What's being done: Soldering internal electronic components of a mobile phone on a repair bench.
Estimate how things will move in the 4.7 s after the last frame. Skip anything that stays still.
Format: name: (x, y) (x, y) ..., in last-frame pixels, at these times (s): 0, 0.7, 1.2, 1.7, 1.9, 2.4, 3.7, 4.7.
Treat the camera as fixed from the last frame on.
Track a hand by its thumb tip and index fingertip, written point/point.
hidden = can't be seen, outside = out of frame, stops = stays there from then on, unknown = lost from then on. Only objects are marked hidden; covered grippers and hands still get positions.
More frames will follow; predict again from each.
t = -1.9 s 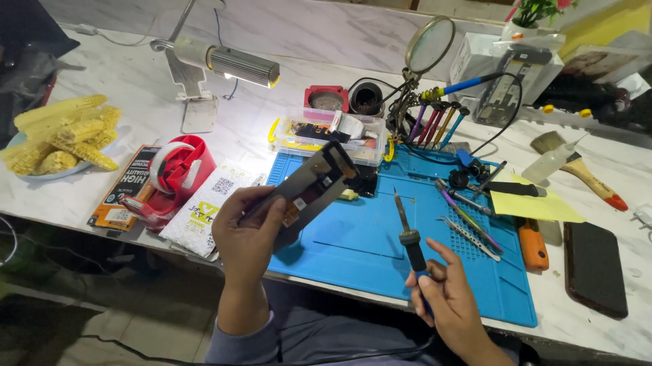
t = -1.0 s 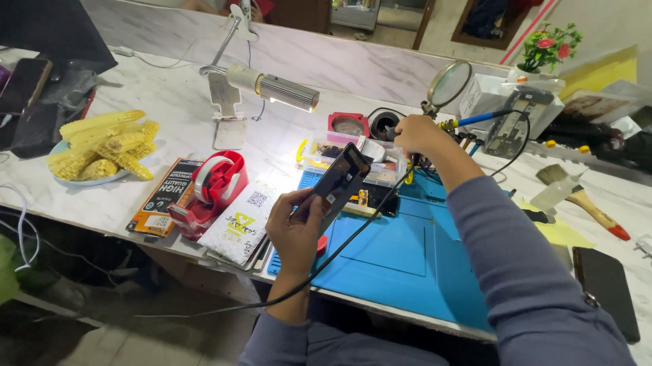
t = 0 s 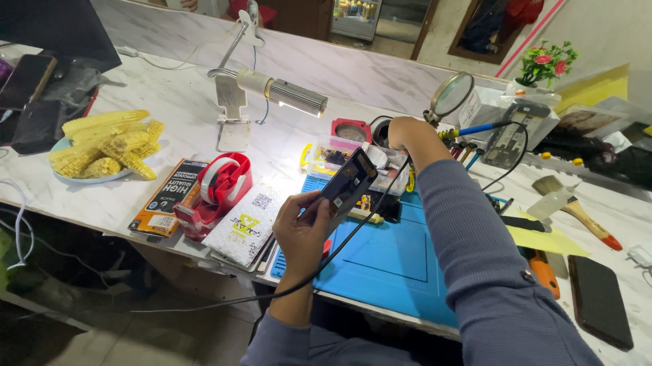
phone display panel: (343, 189) (345, 191) (348, 191) (344, 194) (340, 194) (351, 206) stops
black-handled soldering iron: hidden hidden hidden (404, 143) (425, 160) (432, 238) stops
left hand: (328, 202)/(318, 191) (329, 203)/(321, 192) (329, 203)/(321, 192) (327, 204)/(320, 193) (330, 204)/(319, 192) (334, 207)/(325, 198) stops
right hand: (397, 144)/(402, 147) (404, 142)/(407, 149) (403, 138)/(404, 144) (413, 146)/(409, 145) (445, 172)/(436, 159) (445, 266)/(443, 237) (444, 269)/(444, 240) (446, 268)/(447, 242)

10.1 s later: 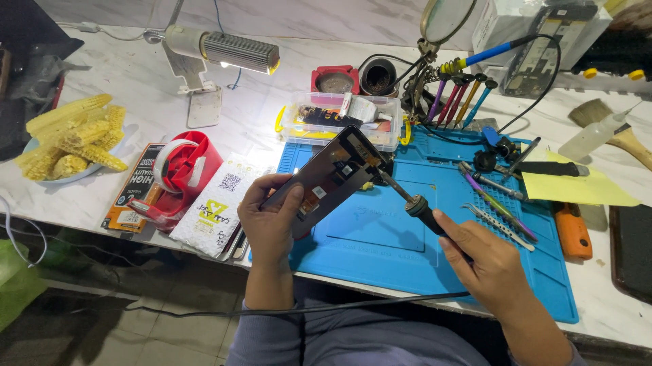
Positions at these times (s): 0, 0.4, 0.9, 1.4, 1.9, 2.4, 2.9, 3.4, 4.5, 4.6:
left hand: (299, 189)/(289, 179) (300, 189)/(289, 179) (299, 189)/(289, 180) (299, 188)/(289, 180) (301, 189)/(290, 182) (299, 189)/(289, 183) (305, 191)/(296, 183) (297, 188)/(288, 180) (306, 190)/(297, 184) (310, 191)/(301, 185)

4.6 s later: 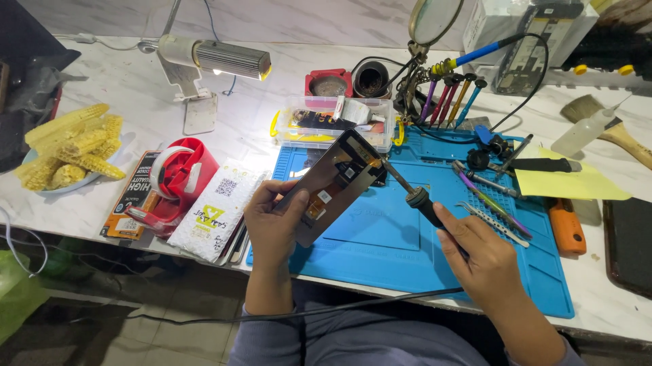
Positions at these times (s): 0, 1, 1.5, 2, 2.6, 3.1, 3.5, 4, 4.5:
phone display panel: (327, 186) (319, 183) (322, 186) (345, 202) (319, 184) (339, 202) (339, 193) (324, 186) (324, 186)
black-handled soldering iron: (423, 204) (422, 207) (424, 207) (446, 195) (421, 211) (426, 205) (432, 208) (424, 210) (423, 208)
left hand: (305, 194)/(295, 188) (293, 194)/(284, 187) (295, 196)/(284, 192) (314, 202)/(305, 198) (290, 195)/(281, 191) (308, 200)/(303, 198) (309, 195)/(302, 193) (293, 192)/(287, 189) (295, 195)/(287, 192)
right hand: (441, 236)/(439, 207) (443, 238)/(440, 211) (444, 238)/(443, 212) (459, 228)/(465, 203) (442, 241)/(441, 216) (445, 236)/(445, 212) (450, 239)/(451, 213) (442, 240)/(443, 216) (442, 238)/(441, 212)

